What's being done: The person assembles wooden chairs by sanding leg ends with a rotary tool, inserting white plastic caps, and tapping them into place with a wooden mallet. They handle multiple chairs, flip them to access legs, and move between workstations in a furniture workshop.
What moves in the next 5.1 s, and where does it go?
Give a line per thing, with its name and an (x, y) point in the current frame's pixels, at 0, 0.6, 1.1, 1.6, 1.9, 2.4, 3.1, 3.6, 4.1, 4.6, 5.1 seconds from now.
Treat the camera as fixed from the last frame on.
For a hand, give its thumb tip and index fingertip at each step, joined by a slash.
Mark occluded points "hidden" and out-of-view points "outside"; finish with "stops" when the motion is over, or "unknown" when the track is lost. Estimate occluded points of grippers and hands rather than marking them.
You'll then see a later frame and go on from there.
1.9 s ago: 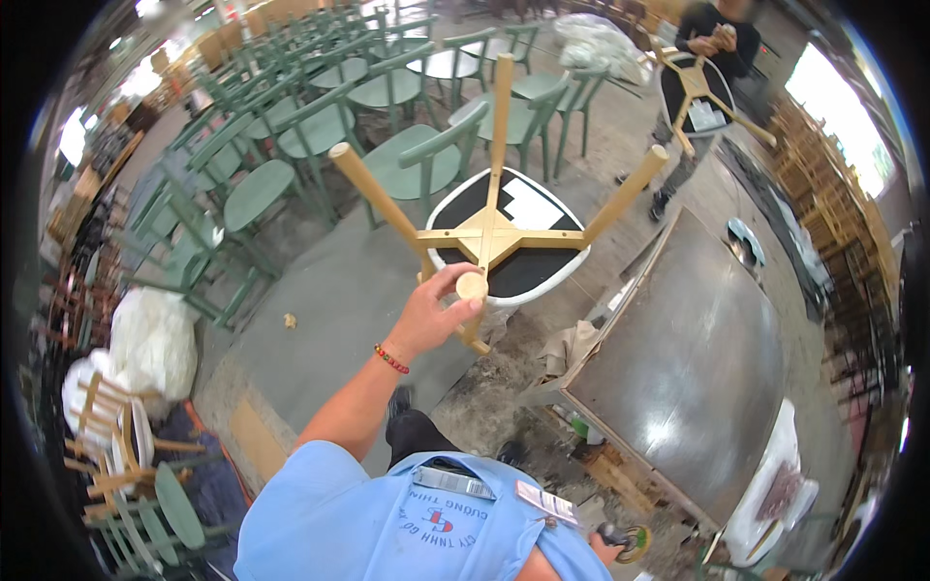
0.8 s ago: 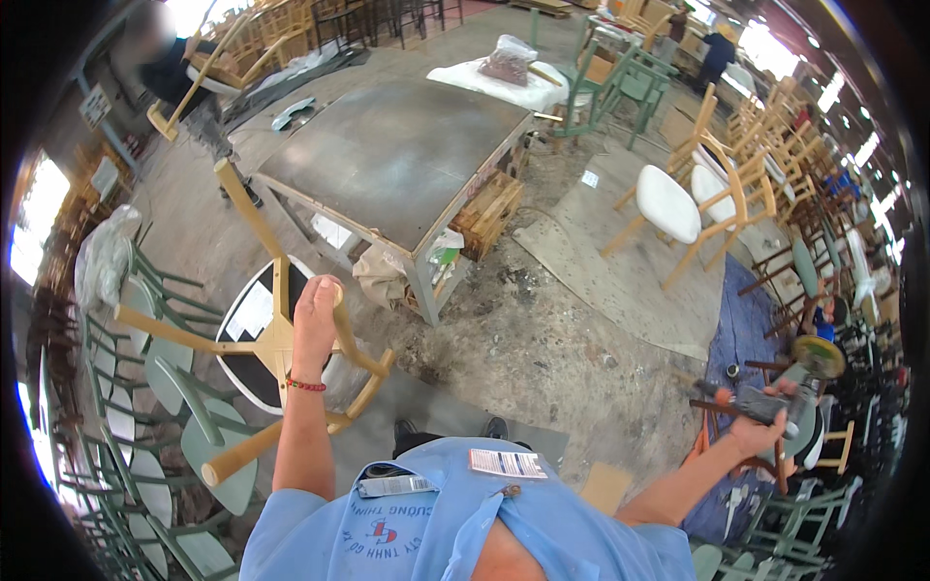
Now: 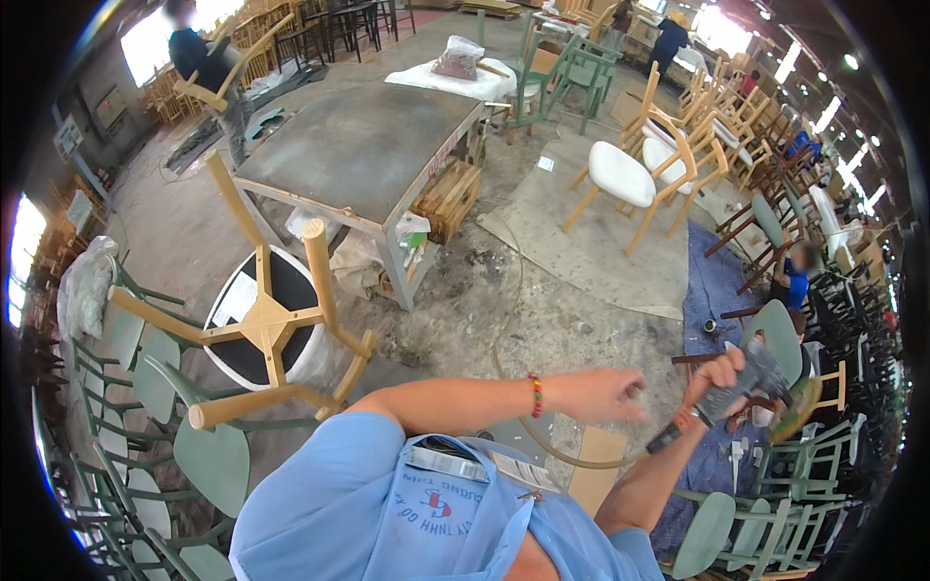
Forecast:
pneumatic rotary sander with yellow-green disc: (748, 388) (602, 255) (444, 175) (315, 222) (347, 160) (331, 168) (353, 203) (320, 188) (538, 224) (487, 365) (187, 450)
left hand: (642, 413)/(638, 386) (576, 347)/(561, 303) (367, 290)/(335, 261) (350, 252)/(336, 235) (352, 248)/(339, 235) (356, 252)/(343, 239) (354, 254)/(341, 235) (355, 251)/(342, 234) (335, 271)/(323, 245) (260, 422)/(228, 406) (254, 411)/(241, 392)
right hand: (761, 384)/(754, 337) (582, 279)/(614, 258) (460, 200)/(476, 162) (318, 222)/(329, 196) (353, 164)/(358, 139) (335, 173)/(344, 148) (359, 191)/(364, 177) (318, 183)/(332, 159) (543, 255)/(566, 221) (497, 397)/(518, 355) (188, 472)/(191, 428)

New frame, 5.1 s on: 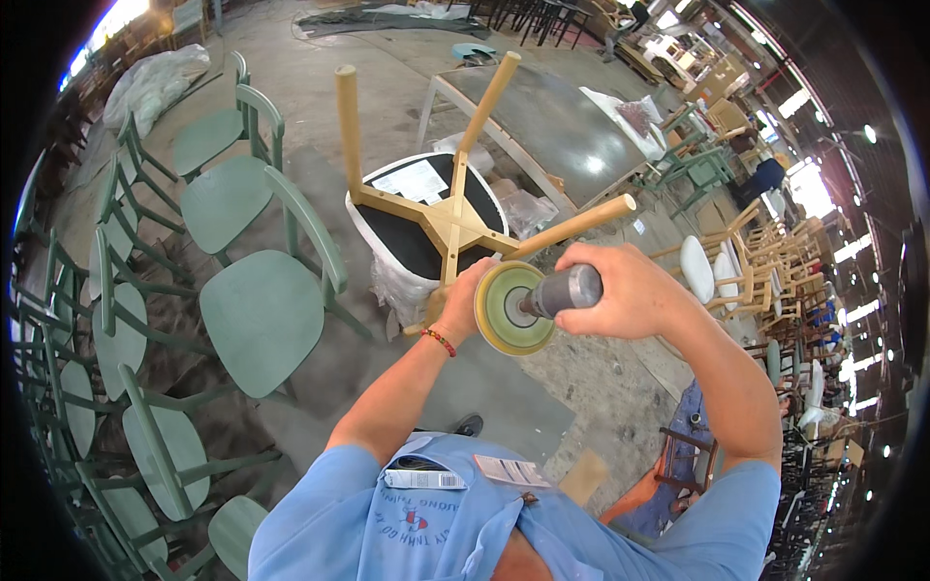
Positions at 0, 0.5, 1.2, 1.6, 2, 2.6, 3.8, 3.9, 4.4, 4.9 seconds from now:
pneumatic rotary sander with yellow-green disc: (549, 296) (570, 265) (632, 172) (429, 20) (353, 47) (403, 50) (559, 57) (543, 48) (544, 49) (700, 110)
left hand: (514, 295)/(507, 270) (513, 297)/(506, 273) (394, 232)/(380, 202) (375, 96)/(364, 91) (377, 102)/(369, 90) (374, 104)/(361, 99) (350, 88)/(354, 96) (349, 89)/(354, 97) (344, 90)/(350, 98) (342, 86)/(349, 92)
right hand: (568, 320)/(569, 278) (592, 281)/(600, 247) (658, 182)/(656, 162) (433, 11)/(448, 8) (357, 37)/(374, 35) (406, 43)/(421, 36) (555, 45)/(567, 54) (542, 36)/(553, 46) (542, 39)/(551, 45) (695, 102)/(701, 105)

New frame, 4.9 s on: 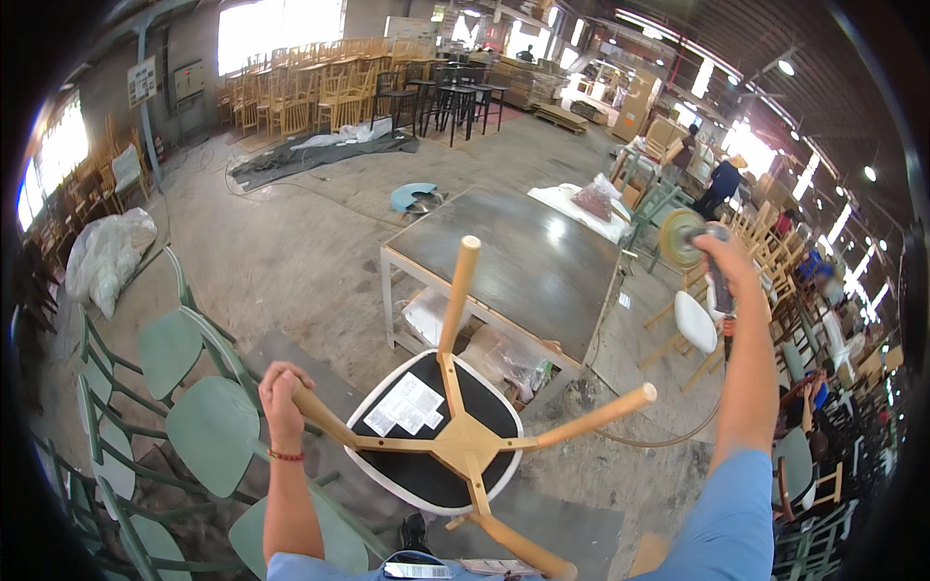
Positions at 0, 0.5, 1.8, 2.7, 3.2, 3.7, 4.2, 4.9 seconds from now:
pneumatic rotary sander with yellow-green disc: (702, 241) (743, 501) (747, 294) (664, 184) (612, 171) (587, 183) (605, 173) hidden
left hand: (286, 372)/(298, 375) (365, 484)/(349, 469) (599, 357)/(595, 364) (622, 200)/(618, 193) (605, 203)/(601, 201) (605, 205)/(601, 203) (605, 185)/(600, 185) (617, 208)/(611, 207)
right hand: (697, 236)/(700, 230) (739, 493)/(735, 484) (745, 302)/(745, 300) (656, 187)/(655, 188) (594, 175)/(592, 177) (568, 194)/(563, 193) (613, 205)/(607, 206) (626, 253)/(624, 251)

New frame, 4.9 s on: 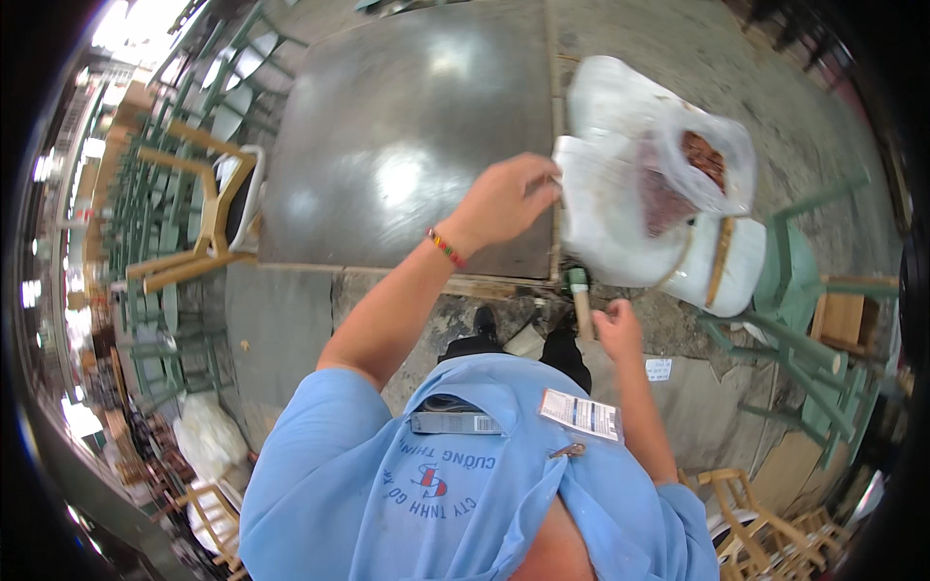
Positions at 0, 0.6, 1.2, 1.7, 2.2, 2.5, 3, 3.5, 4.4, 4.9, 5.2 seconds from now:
cloth-wrapped white applicator bottle: hidden hidden hidden hidden hidden hidden (382, 256) (374, 252) (151, 281) (142, 264) (147, 284)
left hand: (555, 195)/(556, 179) (409, 419)/(410, 423) (350, 371)/(353, 371) (159, 281)/(148, 278) (220, 305)/(216, 302) (372, 408)/(370, 401) (382, 422)/(379, 420) (376, 408)/(374, 407) (171, 272)/(169, 266) stops
right hand: (595, 312)/(610, 309) (474, 305)/(477, 299) (535, 391)/(535, 388) (459, 398)/(465, 397) (435, 312)/(442, 312) (383, 287)/(387, 275) (386, 258)/(391, 249) (378, 252)/(375, 244) (155, 296)/(150, 278) (146, 276)/(144, 263) (153, 291)/(144, 282)

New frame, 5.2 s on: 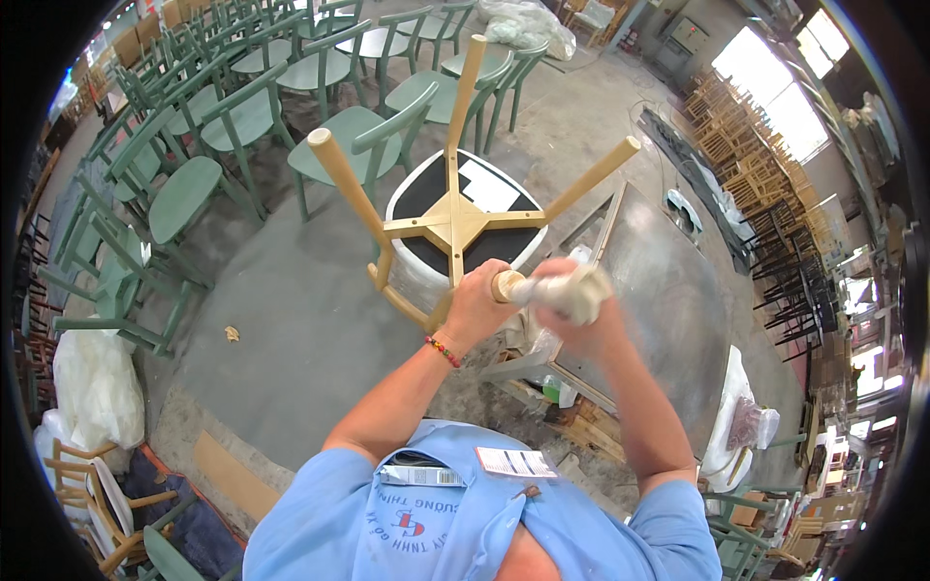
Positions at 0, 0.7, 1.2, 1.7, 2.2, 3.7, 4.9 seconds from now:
cloth-wrapped white applicator bottle: (561, 292) (557, 243) (673, 137) (656, 120) (678, 124) (516, 27) (455, 69)
left hand: (525, 292)/(510, 270) (527, 301)/(517, 277) (526, 308)/(517, 286) (518, 311)/(511, 289) (441, 262)/(425, 234) (349, 188)/(344, 167) (372, 191)/(366, 175)
right hand: (536, 303)/(539, 272) (526, 282)/(530, 247) (656, 137)/(658, 142) (641, 127)/(649, 126) (663, 123)/(673, 123) (494, 32)/(514, 35) (423, 83)/(439, 70)

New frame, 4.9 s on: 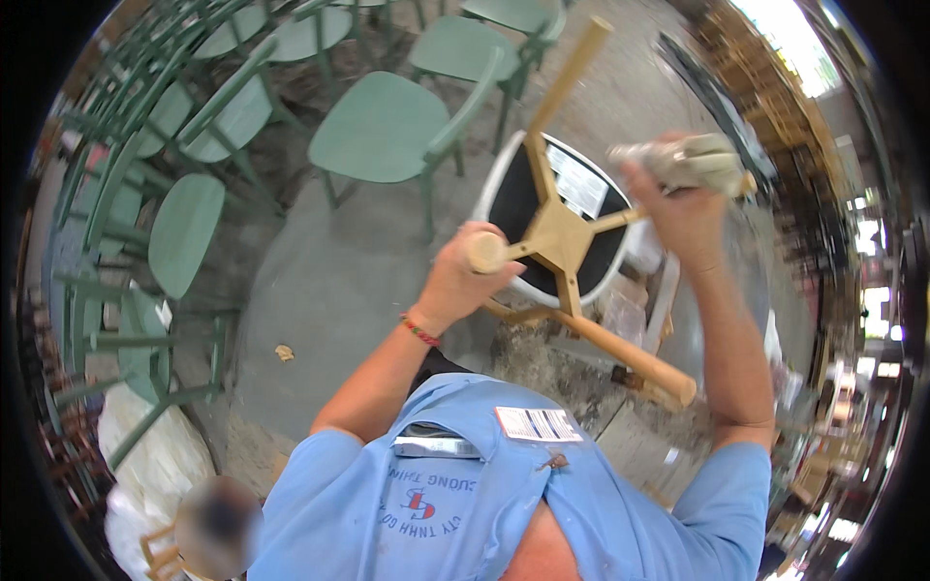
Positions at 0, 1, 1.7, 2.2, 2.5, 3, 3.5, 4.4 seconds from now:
cloth-wrapped white applicator bottle: (680, 163) (622, 425) hidden hidden hidden hidden hidden hidden
small empty clear plastic bag: hidden hidden hidden (625, 325) (602, 312) (638, 388) (671, 481) (750, 472)
left hand: (516, 267)/(501, 242) (624, 420)/(620, 431) (579, 334)/(575, 336) (620, 341)/(620, 308) (597, 310)/(584, 314) (628, 332)/(626, 327) (659, 481)/(661, 477) (764, 454)/(767, 455)
right hand: (626, 161)/(647, 143) (599, 465)/(608, 454) (581, 504)/(573, 505) (570, 508)/(563, 508) (557, 523)/(552, 522) (575, 511)/(569, 510) (672, 491)/(682, 483) (731, 492)/(739, 479)

